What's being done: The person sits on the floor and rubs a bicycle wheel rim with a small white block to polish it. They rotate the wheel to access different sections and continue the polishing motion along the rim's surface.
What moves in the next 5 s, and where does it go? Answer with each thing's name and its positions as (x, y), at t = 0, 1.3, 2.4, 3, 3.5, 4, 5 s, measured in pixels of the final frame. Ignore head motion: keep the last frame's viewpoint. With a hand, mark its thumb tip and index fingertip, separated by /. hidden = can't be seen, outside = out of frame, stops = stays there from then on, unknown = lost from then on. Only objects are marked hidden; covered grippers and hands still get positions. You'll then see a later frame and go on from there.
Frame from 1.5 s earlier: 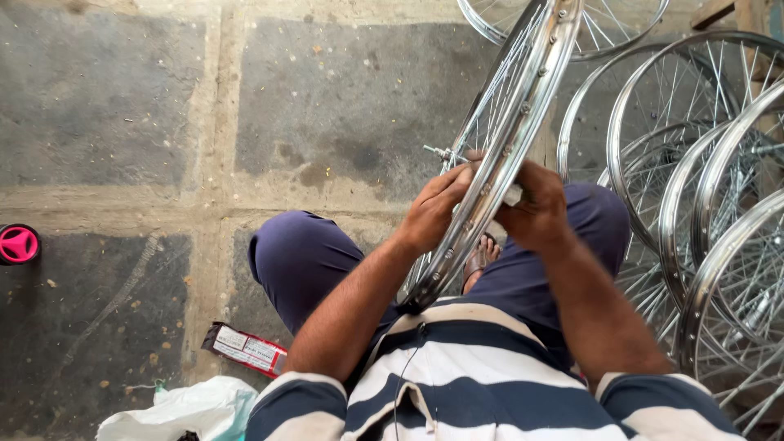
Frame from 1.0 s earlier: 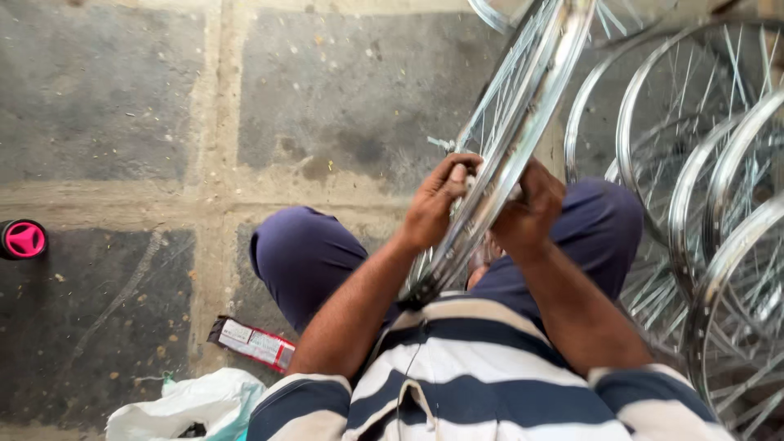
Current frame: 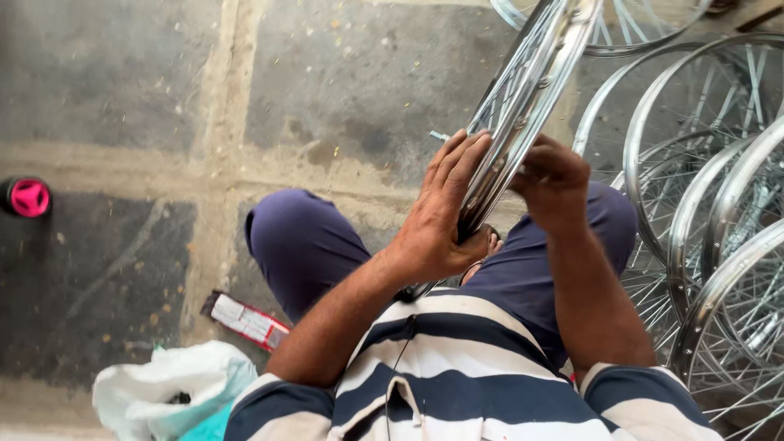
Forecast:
chrome spoked bicycle wheel: (502, 141) (537, 136) (501, 122) (494, 129) (502, 139) (491, 141) (492, 143)
left hand: (484, 233)/(484, 138) (476, 242)/(414, 140) (466, 232)/(456, 145) (469, 231)/(456, 147) (478, 235)/(465, 155) (479, 226)/(457, 158) (468, 258)/(457, 212)
right hand: (514, 185)/(525, 151) (497, 187)/(509, 173) (470, 156)/(481, 127) (488, 187)/(497, 159) (490, 155)/(518, 129) (497, 199)/(478, 166) (504, 159)/(500, 126)

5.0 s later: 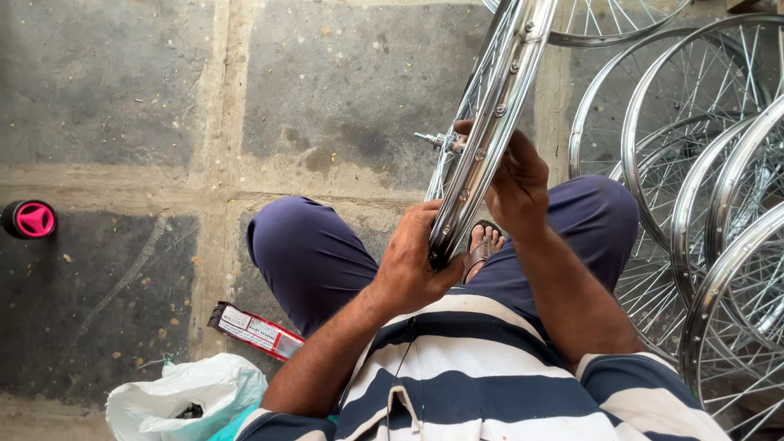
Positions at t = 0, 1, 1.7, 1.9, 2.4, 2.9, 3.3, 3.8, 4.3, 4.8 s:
chrome spoked bicycle wheel: (480, 145) (492, 143) (490, 137) (495, 148) (492, 156) (485, 151) (488, 131) stops
small white block: hidden (511, 179) (506, 170) (519, 181) (517, 190) (508, 180) (502, 174) (496, 167) (498, 175) (500, 184)
left hand: (459, 261)/(447, 215) (466, 153)/(489, 150) (449, 160)/(470, 141) (463, 164)/(482, 147) (462, 168)/(485, 153) (502, 212)/(470, 107) (482, 223)/(461, 134) (491, 220)/(463, 131) (495, 236)/(470, 145) (495, 232)/(462, 143)
right hand: (493, 161)/(487, 127) (477, 188)/(479, 147) (467, 150)/(481, 120) (463, 181)/(475, 138) (484, 192)/(495, 144) (478, 191)/(483, 164) (490, 172)/(487, 155) (484, 169)/(491, 135) (488, 182)/(494, 150) (494, 167)/(498, 166)

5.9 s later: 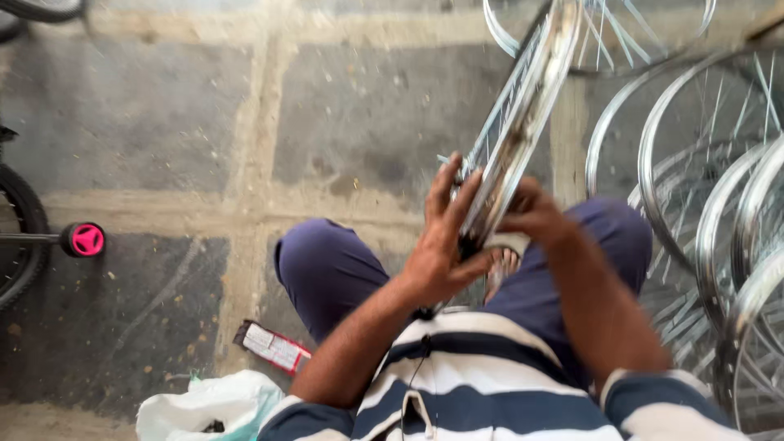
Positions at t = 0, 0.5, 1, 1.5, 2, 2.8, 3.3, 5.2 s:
chrome spoked bicycle wheel: (502, 159) (501, 164) (502, 164) (503, 158) (498, 168) (501, 174) (509, 171) (520, 168)
left hand: (497, 255)/(475, 176) (502, 258)/(474, 175) (493, 259)/(471, 181) (492, 255)/(470, 175) (495, 231)/(480, 140) (499, 260)/(469, 170) (497, 263)/(461, 175) outside
right hand: (489, 224)/(480, 201) (504, 226)/(509, 201) (472, 218)/(471, 191) (501, 222)/(486, 201) (514, 203)/(514, 183) (512, 205)/(513, 163) (524, 208)/(502, 181) (509, 246)/(524, 194)

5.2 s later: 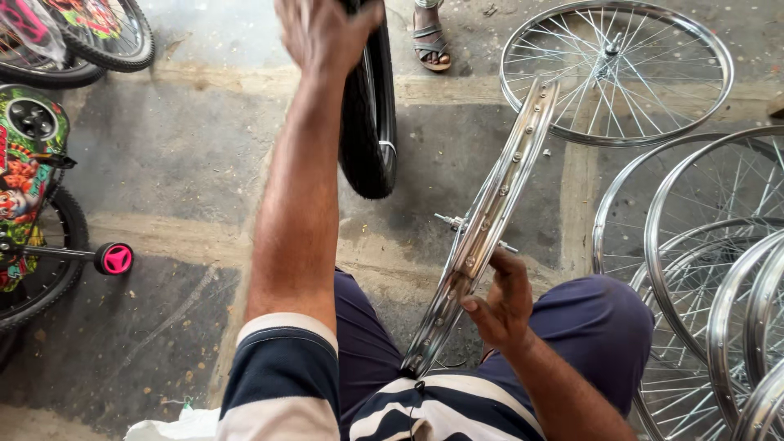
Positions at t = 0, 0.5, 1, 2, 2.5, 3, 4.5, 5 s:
chrome spoked bicycle wheel: (484, 227) (489, 227) (485, 215) (485, 207) (455, 213) (445, 213) (449, 223) (452, 220)
black tire with orange label: (365, 86) (359, 81) (333, 98) (241, 178) (208, 214) (184, 241) (179, 225) (179, 225)
left hand: (378, 13)/outside (356, 117)/(288, 67) (289, 135)/(222, 96) (294, 112)/(246, 106) unknown
right hand: (468, 300)/(487, 251) (485, 291)/(502, 250) (479, 287)/(497, 242) (491, 273)/(511, 232) (485, 258)/(505, 214) (478, 256)/(498, 215) (418, 255)/(445, 264) (450, 270)/(433, 241)

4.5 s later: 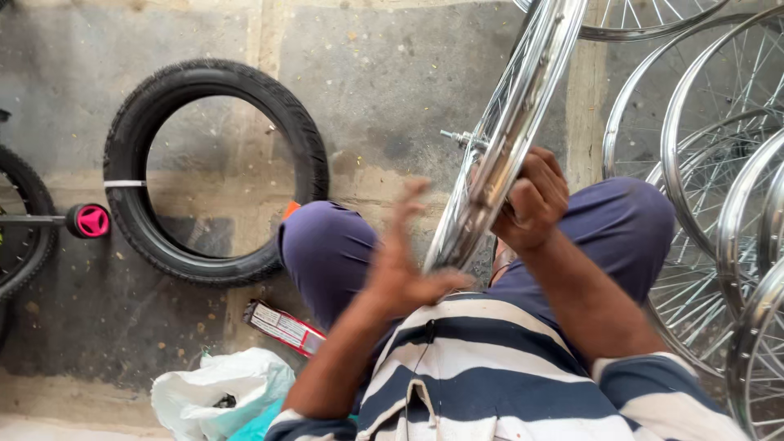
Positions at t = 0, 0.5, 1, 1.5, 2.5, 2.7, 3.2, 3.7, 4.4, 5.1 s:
chrome spoked bicycle wheel: (500, 145) (499, 141) (481, 151) (490, 143) (493, 140) (482, 158) (476, 140) stops
left hand: (459, 283)/(414, 203) (453, 250)/(441, 218) (465, 254)/(442, 225) (467, 255)/(444, 231) (463, 257)/(442, 235) (461, 261)/(438, 243) (483, 185)/(455, 86) (477, 245)/(426, 164) (492, 256)/(447, 164) (490, 251)/(446, 165)
right hand: (465, 185)/(498, 191) (499, 196)/(474, 167) (439, 179)/(455, 135) (461, 189)/(487, 187) (452, 184)/(454, 166) (481, 210)/(458, 195) (489, 168)/(482, 152) (490, 194)/(473, 164) (462, 184)/(472, 154) (479, 195)/(470, 169)

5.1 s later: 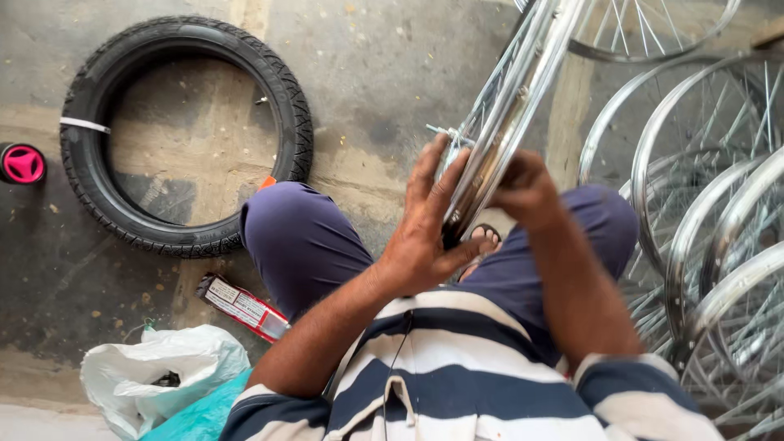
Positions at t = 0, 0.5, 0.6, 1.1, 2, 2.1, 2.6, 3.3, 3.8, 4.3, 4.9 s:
left hand: (496, 250)/(466, 157) (488, 248)/(464, 156) (488, 248)/(468, 156) (491, 253)/(458, 158) (492, 254)/(461, 155) (492, 255)/(460, 156) (497, 262)/(468, 159) (495, 261)/(468, 163) (498, 198)/(482, 84) (472, 245)/(466, 156) (481, 248)/(469, 159)
right hand: (485, 192)/(478, 165) (505, 194)/(491, 169) (500, 201)/(479, 186) (460, 184)/(464, 157) (488, 187)/(476, 164) (498, 189)/(474, 162) (476, 205)/(476, 165) (471, 203)/(471, 171) (497, 181)/(495, 167) (510, 166)/(495, 142) (501, 196)/(500, 142)

